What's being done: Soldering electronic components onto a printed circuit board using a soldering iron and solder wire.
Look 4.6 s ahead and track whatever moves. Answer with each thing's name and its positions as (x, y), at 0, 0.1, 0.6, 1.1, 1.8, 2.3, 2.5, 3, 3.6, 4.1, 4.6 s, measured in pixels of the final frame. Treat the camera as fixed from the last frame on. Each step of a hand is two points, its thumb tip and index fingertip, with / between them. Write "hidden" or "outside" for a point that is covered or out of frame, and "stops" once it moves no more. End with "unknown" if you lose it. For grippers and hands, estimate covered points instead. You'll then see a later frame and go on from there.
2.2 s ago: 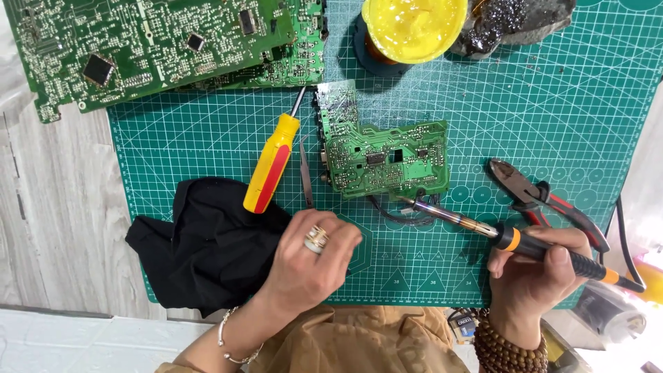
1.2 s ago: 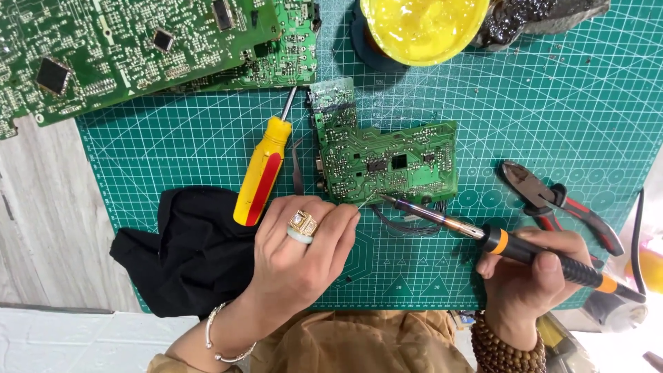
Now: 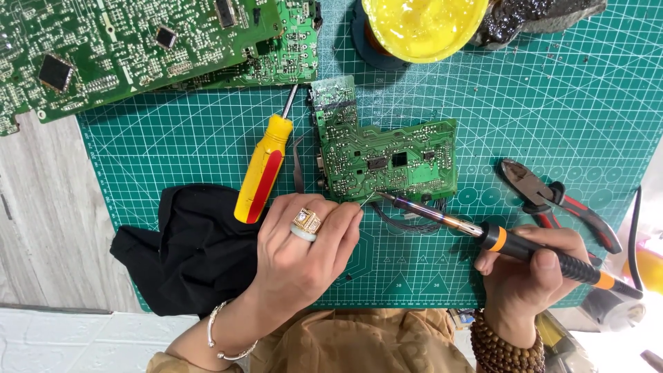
black and orange soldering iron: (508, 242) (508, 243) (508, 243) (508, 244) (509, 245) (509, 245) (510, 244) (524, 244) (524, 250) (514, 242) (510, 242)
thin solder wire: (368, 199) (368, 199) (368, 199) (368, 199) (368, 202) (369, 202) (369, 201) (370, 210) (382, 244) hidden hidden
left hand: (354, 208)/(355, 204) (355, 209)/(356, 205) (354, 208)/(355, 205) (355, 208)/(356, 205) (355, 209)/(356, 207) (355, 208)/(355, 207) (354, 208)/(355, 207) (355, 219)/(356, 218) (372, 248)/(370, 249) (386, 262)/(369, 255) (342, 211)/(337, 205)
right hand: (542, 253)/(530, 240) (542, 254)/(530, 239) (544, 254)/(529, 241) (543, 253)/(529, 240) (548, 258)/(536, 243) (545, 257)/(532, 241) (548, 258)/(536, 243) (575, 251)/(545, 241) (570, 258)/(541, 249) (559, 251)/(537, 242) (556, 251)/(535, 241)

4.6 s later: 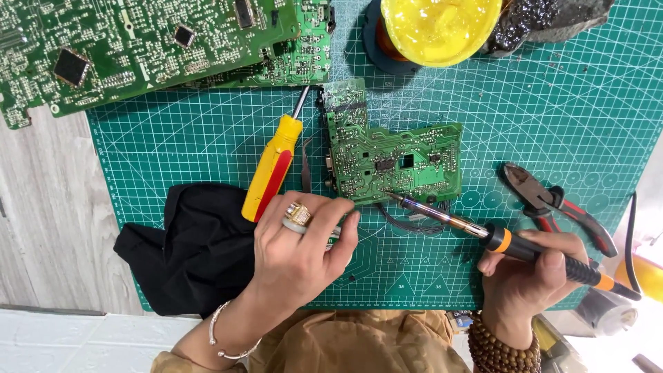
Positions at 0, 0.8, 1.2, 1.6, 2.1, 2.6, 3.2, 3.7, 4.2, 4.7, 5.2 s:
black and orange soldering iron: (512, 245) (511, 245) (510, 244) (510, 245) (510, 244) (509, 245) (538, 249) (560, 256) (558, 252) (556, 251) (554, 248)
left hand: (351, 211)/(347, 205) (346, 210)/(343, 201) (346, 211)/(343, 203) (347, 210)/(342, 201) (347, 210)/(344, 201) (347, 210)/(344, 200) (364, 210)/(370, 187) (340, 230)/(365, 205) (339, 245)/(359, 225) (295, 238)/(305, 211) (308, 239)/(309, 226)
right hand: (557, 253)/(535, 244) (554, 253)/(534, 243) (554, 253)/(533, 244) (553, 253)/(534, 244) (553, 251)/(532, 243) (553, 254)/(532, 245) (589, 256)/(556, 250) (609, 263)/(573, 254) (610, 259)/(575, 251) stops

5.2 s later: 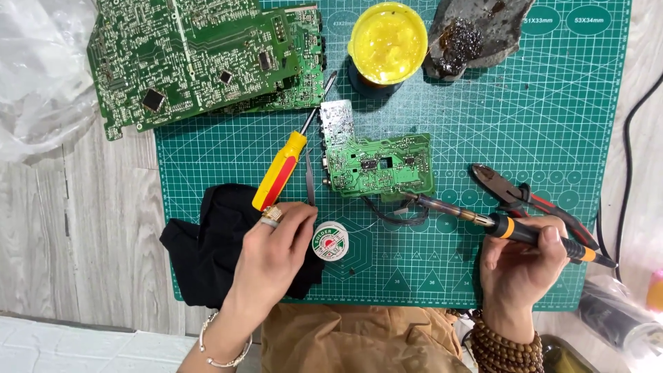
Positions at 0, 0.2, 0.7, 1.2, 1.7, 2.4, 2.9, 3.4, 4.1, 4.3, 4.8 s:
black and orange soldering iron: (512, 230) (512, 229) (507, 229) (511, 229) (526, 237) (520, 233) (517, 230) (529, 223) (581, 200) (559, 199) (574, 196)
thin solder wire: (365, 227) (365, 227) (365, 227) hidden hidden (375, 209) (375, 206) (389, 216) (498, 218) (498, 218) (489, 212)
left hand: (311, 224)/(311, 211) (305, 221)/(307, 209) (292, 231)/(295, 218) (276, 220)/(279, 202) (301, 229)/(303, 217) (364, 208)/(367, 199) (370, 209)/(368, 197) (389, 218)/(388, 210) (513, 231)/(515, 225) (515, 233)/(522, 220) (492, 217)/(507, 209)
right hand: (552, 234)/(529, 230) (553, 232)/(527, 231) (548, 234)/(525, 235) (553, 231)/(527, 232) (571, 240)/(544, 243) (552, 235)/(529, 231) (550, 233)/(533, 229) (577, 241)/(549, 222) (510, 242)/(572, 228) (508, 233)/(554, 223) (525, 225)/(569, 220)

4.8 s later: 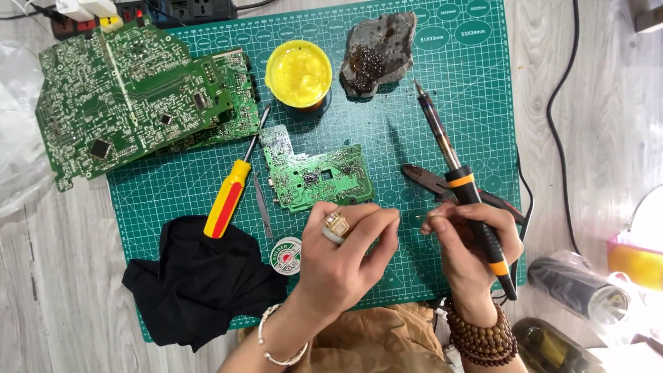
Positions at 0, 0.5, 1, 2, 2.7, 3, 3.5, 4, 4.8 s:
black and orange soldering iron: (465, 192) (462, 188) (454, 200) (436, 211) (454, 222) (456, 226) (446, 231) (449, 221) (481, 187)
thin solder wire: (417, 217) (413, 216) (409, 227) (385, 244) (320, 226) (308, 213) (312, 209) (317, 213) (429, 221)
left hand: (393, 219)/(394, 210) (406, 221)/(405, 214) (398, 230)/(396, 228) (375, 264)/(372, 255) (316, 235)/(315, 226) (300, 223)/(299, 215) (303, 212)/(301, 206) (310, 224)/(308, 214) (417, 230)/(420, 221)
right hand: (435, 222)/(464, 212) (421, 230)/(458, 208) (422, 234)/(451, 220) (408, 250)/(435, 232) (476, 257)/(474, 217) (490, 234)/(469, 218) (487, 233)/(459, 226) (479, 222)/(462, 221) (488, 226)/(476, 209)

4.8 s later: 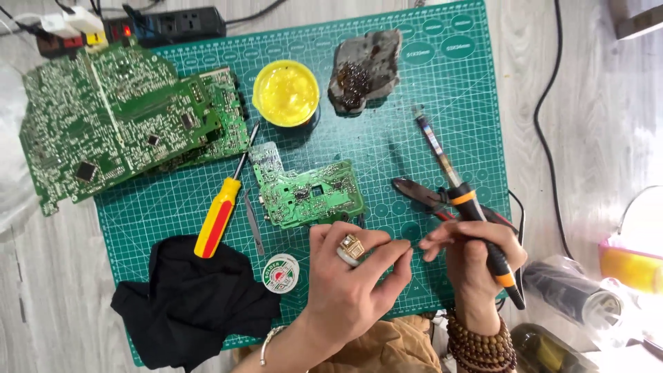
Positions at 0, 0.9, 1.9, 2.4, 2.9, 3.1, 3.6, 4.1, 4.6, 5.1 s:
black and orange soldering iron: (468, 207) (448, 216) (454, 248) (437, 243) (430, 241) (430, 238) (431, 243) (427, 242) stops
thin solder wire: (415, 246) (417, 252) (299, 230) (302, 227) (307, 226) stops
left hand: (404, 254)/(406, 247) (412, 270)/(407, 257) (292, 243)/(289, 236) (293, 236)/(290, 231) (300, 234)/(297, 230) stops
right hand: (476, 248)/(464, 229) (437, 251)/(440, 247) (478, 250)/(473, 238) (471, 240)/(457, 237) (452, 237)/(455, 239) (454, 235)/(457, 237) (455, 237)/(457, 238) (453, 236)/(454, 236) stops

